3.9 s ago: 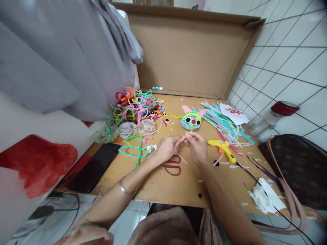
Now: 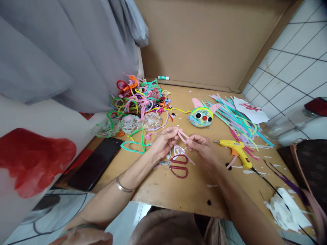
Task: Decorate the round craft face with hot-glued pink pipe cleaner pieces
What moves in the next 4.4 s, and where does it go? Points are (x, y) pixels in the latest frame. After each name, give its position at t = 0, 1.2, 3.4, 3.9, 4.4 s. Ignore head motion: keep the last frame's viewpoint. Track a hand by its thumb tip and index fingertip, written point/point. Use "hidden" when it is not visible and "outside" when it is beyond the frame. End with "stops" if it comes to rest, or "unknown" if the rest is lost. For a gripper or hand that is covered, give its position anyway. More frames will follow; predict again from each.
short pink pipe cleaner piece: (182, 136) (187, 143) (198, 136) (193, 141) (194, 137)
left hand: (181, 130)/(179, 131) (188, 135)/(186, 137) (203, 128)/(196, 132) (200, 134)/(191, 133) (198, 133)/(193, 138)
right hand: (186, 141)/(187, 146) (187, 137)/(187, 141) (217, 125)/(211, 121) (195, 132)/(195, 136) (197, 132)/(196, 136)

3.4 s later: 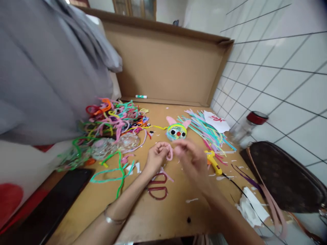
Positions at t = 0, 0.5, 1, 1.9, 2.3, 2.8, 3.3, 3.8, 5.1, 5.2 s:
short pink pipe cleaner piece: (170, 153) (167, 158) (168, 155) (168, 155) (163, 152) (161, 151) (161, 150) (162, 152) stops
yellow hot glue gun: (213, 161) (213, 161) (213, 161) (213, 161) (203, 155) (211, 147) (193, 141) (189, 143) stops
left hand: (173, 146)/(170, 149) (171, 152)/(166, 150) (170, 151)/(167, 155) (168, 151)/(167, 156) (167, 149)/(164, 152) (165, 147)/(162, 149) stops
right hand: (179, 144)/(175, 141) (167, 150)/(169, 153) (169, 149)/(170, 153) (167, 152)/(168, 150) (196, 154)/(199, 151) (207, 152)/(213, 153) (186, 145)/(194, 143) (185, 147)/(192, 146) stops

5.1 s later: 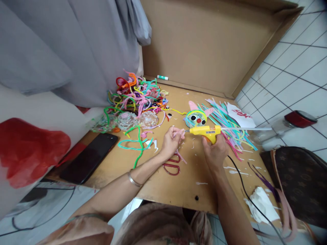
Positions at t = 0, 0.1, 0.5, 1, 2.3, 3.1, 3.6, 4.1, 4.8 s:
short pink pipe cleaner piece: (182, 134) (182, 134) (182, 134) (182, 133) (185, 137) (188, 146) stops
yellow hot glue gun: (206, 132) (206, 132) (208, 132) (208, 132) (209, 141) (215, 145) stops
left hand: (185, 130)/(180, 133) (185, 130)/(180, 133) (185, 130)/(180, 133) (185, 130)/(181, 133) (189, 133)/(183, 136) (191, 137)/(188, 140) (193, 141)/(190, 142) stops
right hand: (205, 136)/(210, 138) (205, 136)/(210, 138) (206, 136)/(211, 136) (206, 136)/(211, 137) (207, 140)/(213, 141) (193, 140)/(193, 142) stops

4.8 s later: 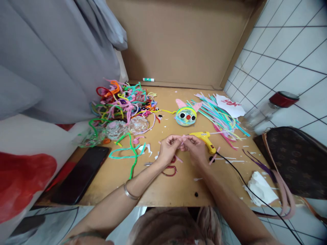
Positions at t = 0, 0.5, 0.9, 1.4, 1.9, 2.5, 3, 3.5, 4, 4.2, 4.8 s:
short pink pipe cleaner piece: (182, 143) (182, 144) (182, 144) (183, 144) (183, 142) (182, 138) (180, 134) stops
left hand: (184, 138)/(183, 140) (185, 138)/(183, 141) (184, 139)/(183, 141) (185, 139)/(184, 142) (184, 139)/(182, 136) (182, 142)/(187, 138) (176, 132)/(169, 128) (176, 133)/(170, 130) (178, 134)/(171, 131) stops
right hand: (182, 137)/(183, 141) (182, 137)/(184, 141) (182, 136)/(184, 141) (183, 137)/(185, 141) (183, 140)/(184, 145) (184, 141)/(183, 146) (188, 135)/(188, 133) (186, 136)/(187, 135) (187, 135)/(189, 135) (187, 135)/(188, 133) (186, 137)/(185, 131)

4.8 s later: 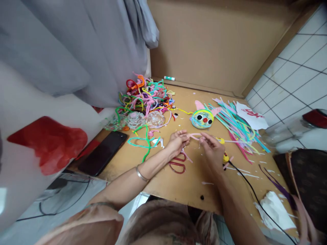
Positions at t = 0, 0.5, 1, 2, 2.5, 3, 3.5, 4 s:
short pink pipe cleaner piece: (194, 136) (196, 137) (197, 140) (198, 140) (200, 135) (193, 114) (196, 118) (197, 119)
left hand: (192, 137)/(186, 132) (194, 135)/(186, 131) (198, 140)/(191, 134) (197, 138)/(194, 141) (196, 130)/(192, 133) (191, 113)/(188, 118) (192, 117)/(189, 121) (193, 117)/(191, 120)
right hand: (200, 139)/(199, 133) (202, 138)/(202, 132) (197, 140)/(196, 142) (198, 139)/(198, 139) (208, 132)/(207, 132) (222, 114)/(216, 112) (206, 122)/(213, 114) (202, 123)/(203, 116)

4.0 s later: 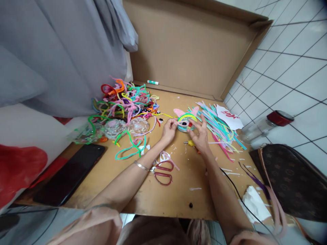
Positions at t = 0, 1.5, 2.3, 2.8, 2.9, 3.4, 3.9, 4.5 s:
left hand: (178, 122)/(176, 125) (177, 123)/(177, 125) (178, 123)/(178, 125) (179, 124)/(178, 125) (178, 124)/(178, 125) (179, 124)/(177, 122) (180, 124)/(179, 118) (179, 124)/(179, 119)

